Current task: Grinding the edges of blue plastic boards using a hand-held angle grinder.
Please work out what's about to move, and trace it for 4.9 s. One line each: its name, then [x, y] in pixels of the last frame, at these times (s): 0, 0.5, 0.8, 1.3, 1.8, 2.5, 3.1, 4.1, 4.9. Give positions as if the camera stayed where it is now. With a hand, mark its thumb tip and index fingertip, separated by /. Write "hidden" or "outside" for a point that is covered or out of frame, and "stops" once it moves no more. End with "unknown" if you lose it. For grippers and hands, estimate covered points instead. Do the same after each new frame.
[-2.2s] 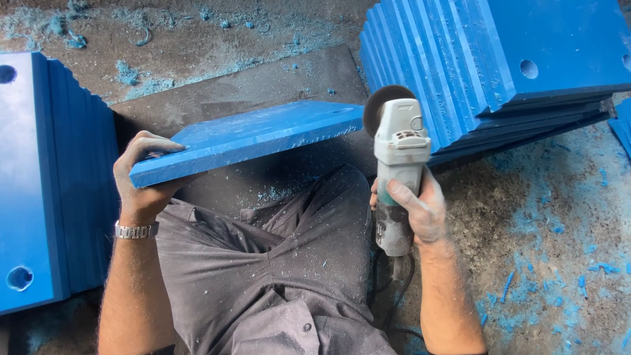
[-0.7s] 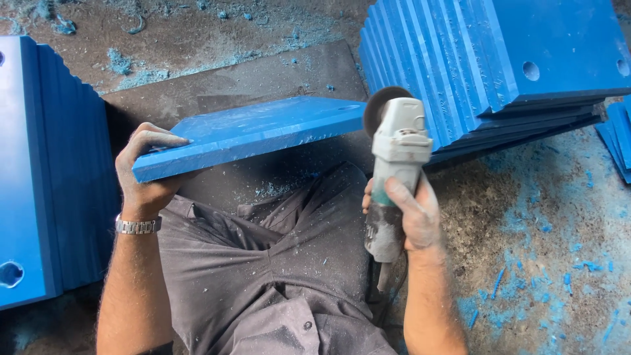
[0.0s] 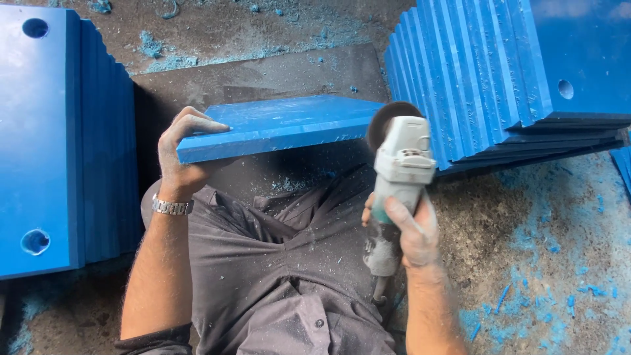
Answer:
white angle grinder: [400, 177] [419, 179] [316, 191] [339, 192] [349, 193] [261, 206] [240, 212] [265, 225] [428, 194]
left hand: [243, 155]/[224, 130] [243, 152]/[222, 125] [240, 151]/[219, 128] [226, 152]/[208, 138] [234, 154]/[208, 137] [228, 152]/[206, 136] [229, 149]/[208, 137] [231, 149]/[213, 140] [238, 155]/[218, 142]
right hand: [395, 198]/[390, 179] [406, 196]/[399, 180] [311, 218]/[315, 188] [325, 220]/[326, 197] [330, 220]/[335, 197] [247, 236]/[258, 205] [231, 239]/[244, 207] [267, 253]/[263, 228] [430, 209]/[407, 198]

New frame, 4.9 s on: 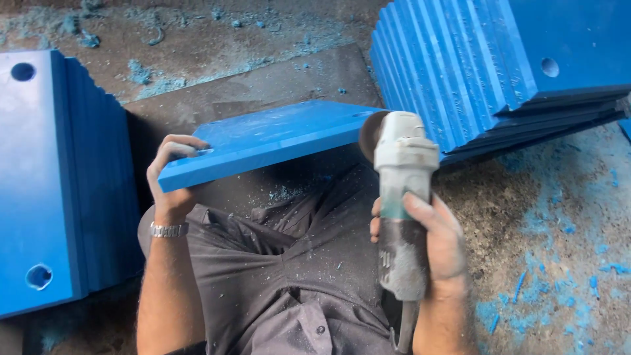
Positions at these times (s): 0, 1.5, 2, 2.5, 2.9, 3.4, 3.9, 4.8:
white angle grinder: [404, 182] [471, 245] [460, 239] [470, 231] stops
blue plastic board with corner holes: [276, 136] hidden [412, 110] [422, 123] [350, 168] [40, 350] hidden outside
right hand: [407, 197]/[387, 189] [444, 256]/[479, 247] [438, 253]/[464, 239] [422, 214]/[429, 210] [333, 173]/[291, 188] [312, 192]/[286, 192] [207, 170]/[195, 175] [67, 170]/[106, 157]

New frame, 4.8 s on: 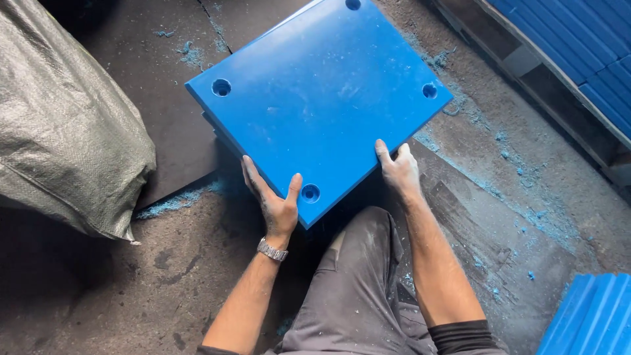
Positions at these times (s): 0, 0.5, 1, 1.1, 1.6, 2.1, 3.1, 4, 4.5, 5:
blue plastic board with corner holes: [320, 99] [337, 109] outside outside outside outside outside hidden hidden hidden
blue plastic board with corner holes: outside outside outside outside outside outside [566, 353] outside [586, 354] [583, 345]
left hand: [300, 178]/[247, 158] [290, 173]/[238, 156] [453, 269]/[450, 251] [505, 314]/[505, 299] outside outside [431, 219]/[452, 221] outside/[586, 333] [567, 347]/[575, 316] [566, 351]/[568, 320]
right hand: [378, 142]/[390, 152] [369, 159]/[383, 150] outside outside outside outside outside outside outside outside

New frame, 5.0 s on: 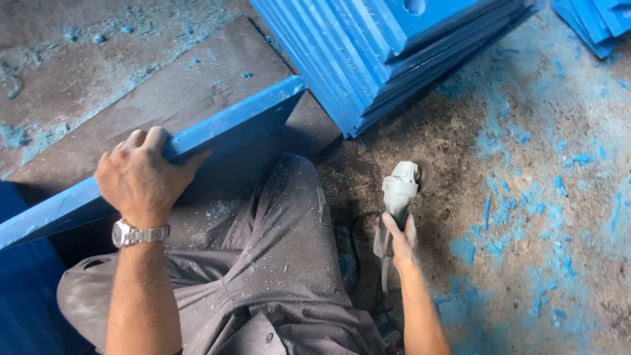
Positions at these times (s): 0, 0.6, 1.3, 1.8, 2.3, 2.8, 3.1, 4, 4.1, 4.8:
white angle grinder: [397, 202] [359, 144] [343, 134] [331, 133] [324, 137] [313, 146] [242, 177] [215, 193] [188, 207] [161, 222]
blue plastic board with corner holes: [168, 163] [158, 178] [160, 178] [158, 179] [158, 178] [154, 181] [151, 183] [133, 190] stops
left hand: [206, 155]/[164, 150] [212, 165]/[179, 162] [211, 166]/[182, 161] [213, 164]/[181, 161] [213, 164]/[182, 161] [211, 167]/[182, 159] [206, 166]/[180, 160] [114, 217]/[60, 233] [108, 219]/[54, 235] [98, 224]/[32, 231]
right hand: [387, 217]/[392, 212] [357, 170]/[359, 153] [346, 155]/[351, 141] [335, 156]/[342, 141] [326, 160]/[335, 144] [322, 164]/[327, 150] [281, 186]/[284, 171] [253, 185]/[260, 174] [234, 200]/[241, 185] [214, 212]/[223, 192]

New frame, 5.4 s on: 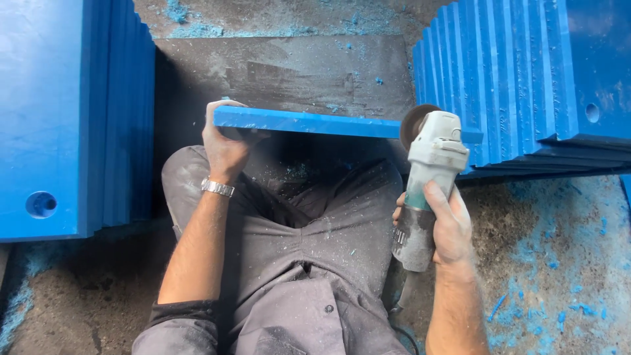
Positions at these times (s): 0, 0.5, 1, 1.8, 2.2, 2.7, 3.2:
white angle grinder: [431, 177] [356, 174] [296, 165] [318, 173] [293, 170] [284, 172] [272, 185]
blue plastic board with corner holes: [345, 126] [348, 126] [352, 126] [359, 128] [350, 129] [356, 129] [358, 133]
right hand: [431, 183]/[418, 178] [348, 191]/[345, 181] [292, 184]/[299, 172] [305, 188]/[309, 175] [288, 193]/[294, 178] [287, 186]/[289, 177] [280, 204]/[275, 194]

